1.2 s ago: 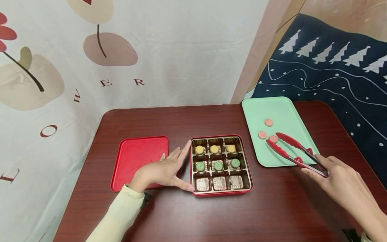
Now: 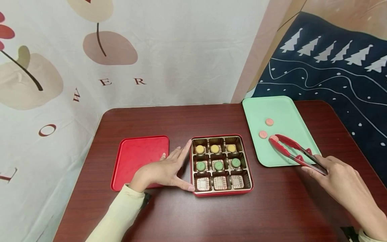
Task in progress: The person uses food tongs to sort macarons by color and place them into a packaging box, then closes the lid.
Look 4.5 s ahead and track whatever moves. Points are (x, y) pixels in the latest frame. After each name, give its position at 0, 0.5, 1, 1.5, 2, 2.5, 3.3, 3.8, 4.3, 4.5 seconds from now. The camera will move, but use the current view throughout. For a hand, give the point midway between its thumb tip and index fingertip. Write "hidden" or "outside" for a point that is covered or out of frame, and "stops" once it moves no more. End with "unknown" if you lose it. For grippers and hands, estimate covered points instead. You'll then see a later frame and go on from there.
red food tongs: (300, 156) (300, 156) (296, 160) (293, 166) (292, 172) (289, 179) (285, 188) (284, 191) (285, 184) (287, 177)
pink macaron: (274, 138) (272, 138) (264, 141) (257, 147) (253, 154) (249, 162) (242, 174) (240, 180) (236, 181) (236, 181)
right hand: (306, 165) (305, 164) (302, 169) (298, 173) (298, 180) (295, 187) (290, 194) (289, 196) (291, 188) (291, 181)

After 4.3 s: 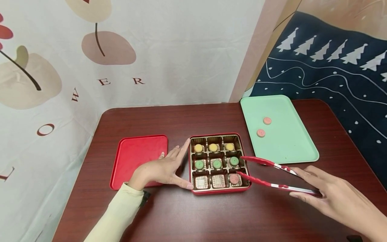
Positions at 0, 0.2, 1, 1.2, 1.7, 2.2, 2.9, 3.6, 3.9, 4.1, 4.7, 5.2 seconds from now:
red food tongs: (282, 181) (284, 174) (289, 156) (291, 153) (290, 150) (291, 148) (289, 148) (289, 147) (288, 148) (287, 150) (281, 160) (275, 170)
pink macaron: (261, 133) (261, 133) (261, 133) (261, 133) (261, 133) (261, 133) (260, 133) (260, 131) (257, 132) (255, 133) (243, 142) (234, 155)
right hand: (288, 185) (288, 178) (293, 163) (296, 160) (296, 157) (298, 156) (295, 155) (297, 155) (296, 156) (293, 157) (287, 166) (278, 176)

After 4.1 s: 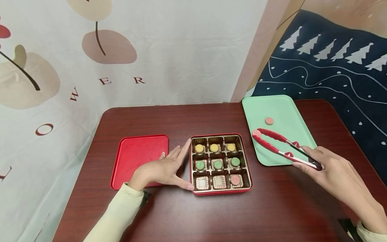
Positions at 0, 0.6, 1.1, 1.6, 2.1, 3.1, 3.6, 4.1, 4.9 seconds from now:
red food tongs: (290, 151) (283, 161) (277, 172) (271, 180) (267, 186) (264, 186) (274, 167) (284, 152) (293, 143)
pink macaron: (256, 134) (245, 143) (235, 156) (230, 166) (226, 174) (221, 181) stops
right hand: (296, 158) (289, 167) (280, 178) (277, 185) (271, 191) (267, 190) (278, 173) (288, 159) (300, 149)

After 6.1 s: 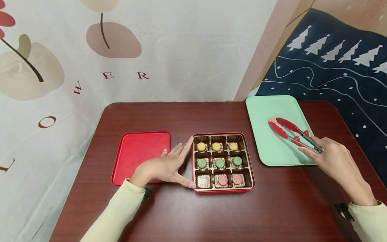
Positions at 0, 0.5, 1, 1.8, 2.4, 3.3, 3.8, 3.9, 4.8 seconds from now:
red food tongs: (298, 138) (296, 137) (295, 139) (280, 151) (268, 162) (255, 177) (250, 185) (249, 186) (246, 189)
pink macaron: (273, 121) (272, 121) (266, 119) (245, 132) (231, 144) (216, 160) (210, 171) (209, 173) (203, 181)
right hand: (302, 144) (302, 144) (300, 146) (286, 159) (274, 170) (259, 182) (256, 190) (254, 191) (251, 191)

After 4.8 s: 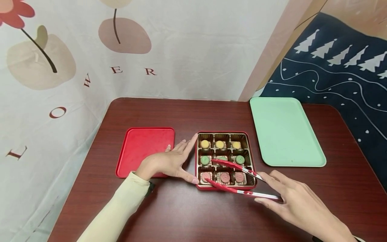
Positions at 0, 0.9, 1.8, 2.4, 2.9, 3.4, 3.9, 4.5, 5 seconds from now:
red food tongs: (247, 186) (276, 158) (315, 146) (338, 143) (345, 144) (341, 146) (339, 150) stops
right hand: (252, 188) (279, 164) (315, 151) (335, 154) (348, 154) (345, 157) (343, 156) (303, 139) (280, 143)

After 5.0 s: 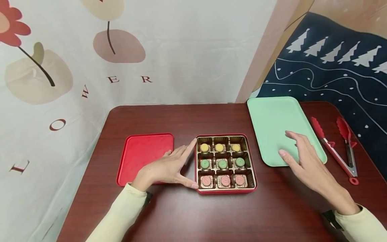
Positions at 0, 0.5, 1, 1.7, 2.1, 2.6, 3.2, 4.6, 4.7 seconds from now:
red square box lid: (146, 158) (146, 158) (146, 158) (146, 158) (146, 158) (146, 158) (147, 158) (155, 154) (159, 152)
left hand: (192, 162) (185, 160) (168, 157) (152, 159) (144, 160) (133, 160) (127, 163) (125, 158) (128, 156)
right hand: (278, 142) (260, 148) (253, 149) (245, 149) (242, 149) (238, 150) (234, 151) (226, 153) (225, 152)

